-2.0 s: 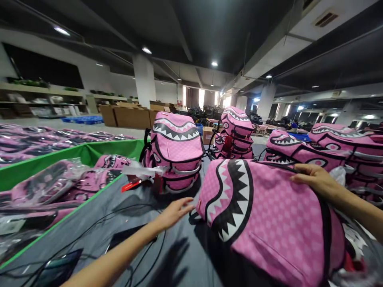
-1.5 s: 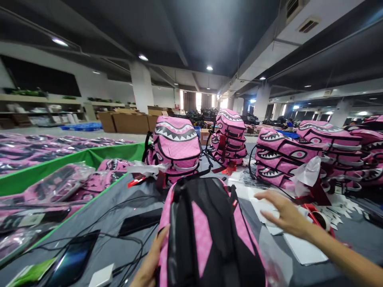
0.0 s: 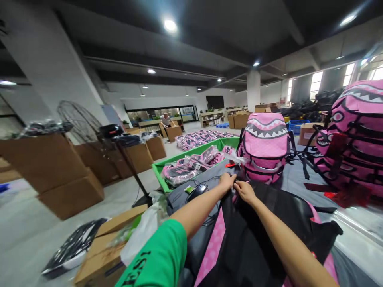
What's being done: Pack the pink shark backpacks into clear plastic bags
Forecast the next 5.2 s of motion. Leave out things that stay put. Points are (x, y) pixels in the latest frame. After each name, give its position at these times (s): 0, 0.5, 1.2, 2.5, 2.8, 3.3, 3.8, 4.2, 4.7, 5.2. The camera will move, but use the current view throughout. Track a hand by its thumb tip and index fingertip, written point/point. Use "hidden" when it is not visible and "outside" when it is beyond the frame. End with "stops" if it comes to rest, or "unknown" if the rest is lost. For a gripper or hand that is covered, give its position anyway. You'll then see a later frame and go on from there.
pink shark backpack: (263, 243) (273, 230) (257, 245) (256, 232) (250, 240) (245, 239) (260, 240) (263, 229) (256, 250) (261, 272)
right hand: (233, 185)/(234, 192) (244, 192)/(241, 191) outside/(237, 284) (292, 243)/(300, 248) (284, 199)/(296, 207) (264, 186)/(277, 186) (273, 199)/(277, 191) (278, 201)/(283, 193) (277, 218)/(278, 207) (272, 211)/(285, 208)

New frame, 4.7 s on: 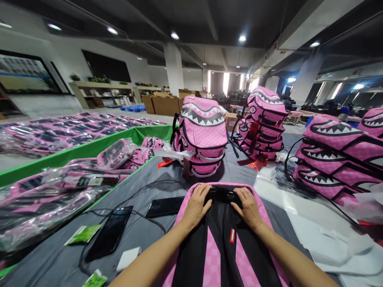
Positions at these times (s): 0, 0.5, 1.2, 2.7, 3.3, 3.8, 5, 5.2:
pink shark backpack: (223, 243) (228, 258) (228, 235) (225, 236) (228, 241) (234, 265) (229, 229) (229, 229)
left hand: (209, 197)/(212, 186) (218, 194)/(215, 186) (234, 211)/(227, 193) (235, 253)/(238, 253) (232, 236)/(234, 216) (242, 258)/(241, 231) (241, 218)/(244, 203) (241, 218)/(244, 202)
right hand: (232, 200)/(232, 191) (224, 195)/(232, 187) (247, 185)/(242, 177) (233, 230)/(228, 225) (222, 286)/(222, 277) (242, 212)/(241, 198) (280, 187)/(278, 189) (289, 180)/(289, 181)

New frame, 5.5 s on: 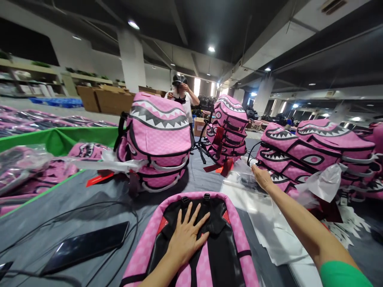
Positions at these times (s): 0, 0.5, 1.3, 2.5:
pink shark backpack: (194, 247) (197, 252) outside outside
clear plastic bag: (244, 171) (224, 169) (203, 269) (202, 278)
left hand: (206, 231)/(209, 213) (212, 235)/(211, 213) outside/(152, 258) outside
right hand: (251, 170)/(252, 170) (227, 155)/(228, 158) (197, 234)/(205, 237) (284, 257)/(273, 250)

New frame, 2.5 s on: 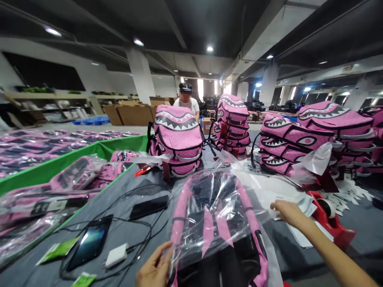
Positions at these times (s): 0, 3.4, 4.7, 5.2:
hang tags with white paper wrap: hidden (258, 273) (259, 280) (236, 277)
right hand: (277, 210)/(269, 207) (259, 227)/(259, 232) (273, 283)/outside (271, 262)/(264, 275)

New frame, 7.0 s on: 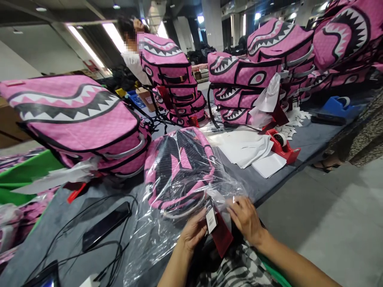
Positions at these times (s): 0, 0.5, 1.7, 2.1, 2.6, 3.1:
hang tags with white paper wrap: (218, 227) (222, 225) (228, 221) (233, 223) (235, 211) (234, 231)
left hand: (209, 208)/(211, 205) (209, 208)/(210, 206) (218, 207)/(215, 212) (221, 212)/(221, 219) (221, 215)/(220, 214) (234, 225)/(235, 231)
right hand: (227, 207)/(225, 203) (223, 207)/(225, 202) (235, 208)/(239, 213) (231, 210)/(236, 211) (237, 206)/(238, 206) (244, 247)/(239, 244)

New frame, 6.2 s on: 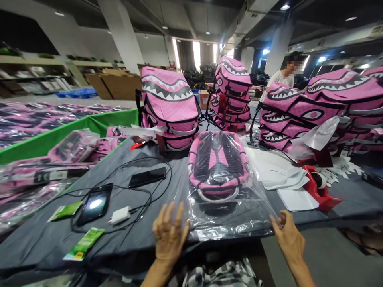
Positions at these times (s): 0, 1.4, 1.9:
clear plastic bag: (223, 189) hidden (212, 189)

